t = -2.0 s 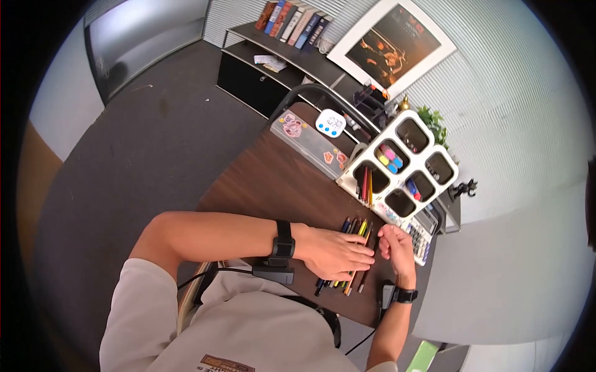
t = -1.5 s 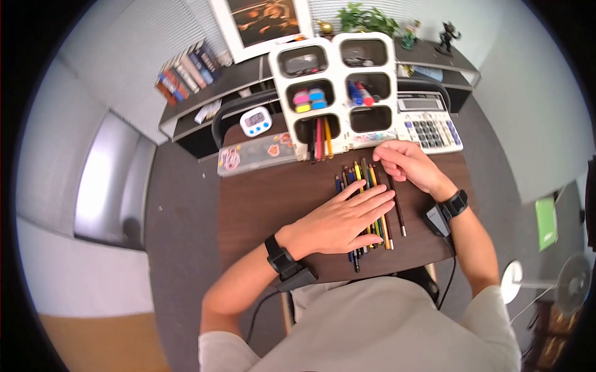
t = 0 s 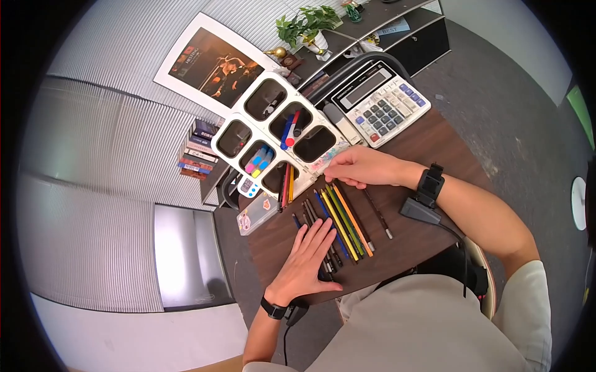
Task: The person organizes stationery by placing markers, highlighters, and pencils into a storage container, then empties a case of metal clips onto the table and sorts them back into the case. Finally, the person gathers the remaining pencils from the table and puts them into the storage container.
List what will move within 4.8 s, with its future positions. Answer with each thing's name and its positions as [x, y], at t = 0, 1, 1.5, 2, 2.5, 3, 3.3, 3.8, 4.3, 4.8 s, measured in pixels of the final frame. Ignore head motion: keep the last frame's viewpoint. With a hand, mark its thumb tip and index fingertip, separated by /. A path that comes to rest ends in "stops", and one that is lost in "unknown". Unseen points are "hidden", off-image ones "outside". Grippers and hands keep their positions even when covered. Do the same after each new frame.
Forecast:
small bunch of pink, orange and brown pencils: [287, 184] [287, 184] [288, 185] [290, 184] [347, 211] [350, 213] [350, 217] stops
left hand: [339, 291]/[334, 229] [348, 276]/[347, 228] [292, 204]/[280, 177] [294, 208]/[297, 191] [353, 252]/[368, 229] [337, 256]/[359, 225] [328, 257]/[345, 231] [329, 273]/[325, 237] [334, 279]/[317, 235] [340, 266]/[336, 226]

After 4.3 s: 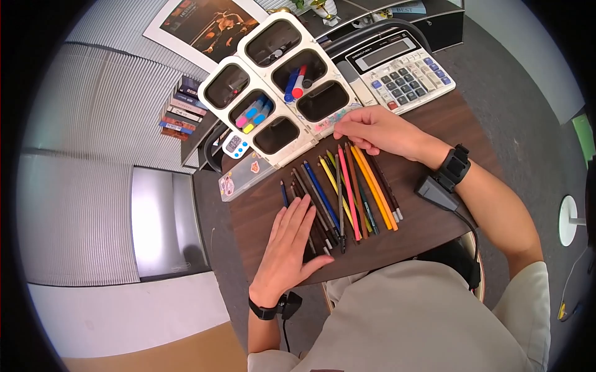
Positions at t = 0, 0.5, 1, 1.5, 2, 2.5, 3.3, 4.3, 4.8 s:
left hand: [330, 260]/[316, 207] [338, 245]/[340, 198] [351, 240]/[351, 193] [369, 235]/[377, 186] [346, 209]/[351, 189] [337, 204]/[341, 188] [331, 199]/[334, 186] [240, 162]/[261, 189] [232, 165]/[263, 186]
right hand: [336, 127]/[339, 143] [336, 127]/[339, 143] [336, 128]/[340, 142] [337, 127]/[340, 143] [337, 129]/[337, 141] [339, 127]/[339, 139] [338, 125]/[338, 138] [338, 126]/[340, 139] [324, 67]/[307, 114]

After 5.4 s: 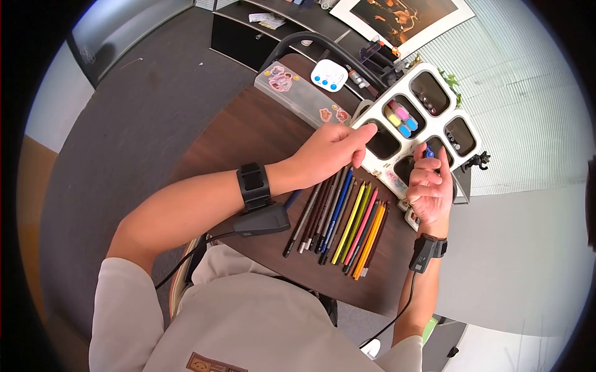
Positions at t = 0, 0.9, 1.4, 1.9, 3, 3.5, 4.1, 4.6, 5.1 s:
blue marker: [428, 153] [358, 224] [347, 229] stops
red and white marker: [410, 184] [371, 226] [368, 237] [359, 245] [362, 231] stops
black marker: hidden [382, 221] [381, 233] [383, 238] [372, 239] stops
left hand: [374, 126]/[353, 167] [383, 151]/[354, 182] [365, 220]/[358, 218] [359, 235]/[369, 230] [349, 246]/[369, 238] [353, 241]/[377, 234] [365, 207]/[379, 209] [366, 202]/[380, 202] [397, 139]/[427, 127]
right hand: [441, 150]/[426, 144] [369, 239]/[343, 256] [370, 249]/[343, 271] [383, 253]/[355, 283] [384, 217]/[383, 226] [405, 209]/[394, 216] [414, 211]/[400, 217] stops

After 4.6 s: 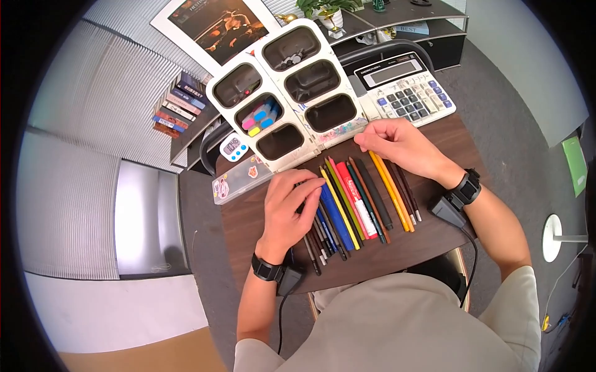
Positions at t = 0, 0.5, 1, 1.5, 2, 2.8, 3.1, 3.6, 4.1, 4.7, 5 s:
blue highlighter: [267, 121] [267, 120] [270, 138] [307, 221] [302, 226] [271, 229] [281, 233] [285, 224] stops
blue highlighter: [262, 113] [263, 112] [261, 133] [305, 220] stops
pink highlighter: [249, 122] [249, 122] [249, 122] [249, 122] [249, 122] [249, 122] [249, 122] [249, 122] [251, 126] [357, 197] [374, 193]
yellow highlighter: [254, 131] [254, 131] [254, 131] [254, 131] [254, 131] [254, 131] [254, 131] [254, 131] [259, 131] [342, 205] [346, 203]
left hand: [315, 191]/[319, 180] [273, 132]/[259, 103] [266, 163]/[250, 140] [314, 260]/[314, 250] [314, 262]/[301, 204] [285, 263]/[271, 201] [290, 272]/[282, 211] [255, 182]/[235, 150] [256, 148]/[245, 125] [357, 247]/[351, 204] [370, 238]/[359, 165]

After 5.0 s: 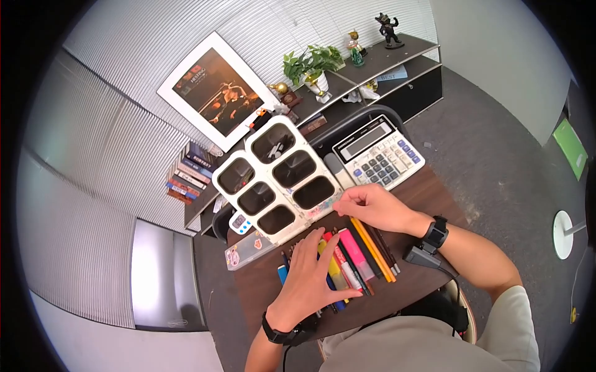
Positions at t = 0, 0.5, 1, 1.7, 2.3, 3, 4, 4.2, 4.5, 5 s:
tan patterned pen: hidden hidden [235, 177] [322, 262] [324, 266] [316, 267] [310, 277] stops
brown patterned pen: hidden hidden [236, 176] [327, 257] [335, 261] [332, 269] [328, 269] stops
left hand: [354, 291]/[336, 235] [256, 216]/[243, 198] [244, 192]/[242, 179] [324, 293]/[325, 274] [348, 302]/[340, 284] [325, 288]/[316, 273] [262, 241]/[258, 248] stops
right hand: [335, 206]/[342, 216] [337, 203]/[343, 213] [337, 204]/[343, 214] [336, 209]/[342, 218] [335, 226]/[342, 230] [337, 224]/[344, 229] [337, 256]/[328, 255] [337, 251]/[329, 250] [338, 255]/[331, 253] [339, 236]/[332, 230]

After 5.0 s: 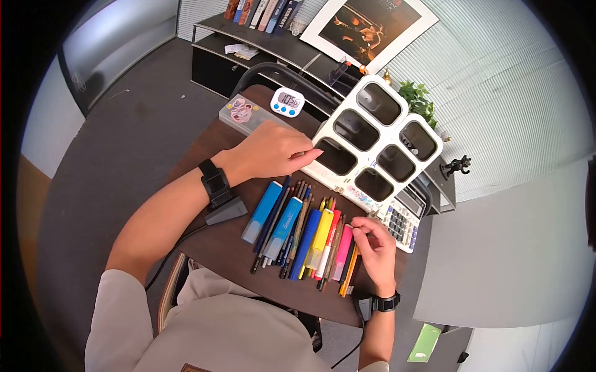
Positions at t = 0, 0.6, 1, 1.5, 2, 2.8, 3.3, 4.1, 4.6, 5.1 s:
white marker with black cap: hidden [412, 147] [415, 148] [317, 224] [302, 232] stops
white marker with black cap: hidden [415, 148] [420, 146] [323, 224] [313, 237] [313, 237] [312, 240] [340, 249] stops
right hand: [354, 232]/[355, 221] [403, 152]/[410, 135] [423, 165]/[424, 151] [331, 263]/[321, 242] [344, 283]/[335, 268] [362, 236]/[361, 228] [316, 254]/[316, 239] [354, 242]/[362, 237] [360, 246]/[361, 237] [364, 239]/[362, 232]

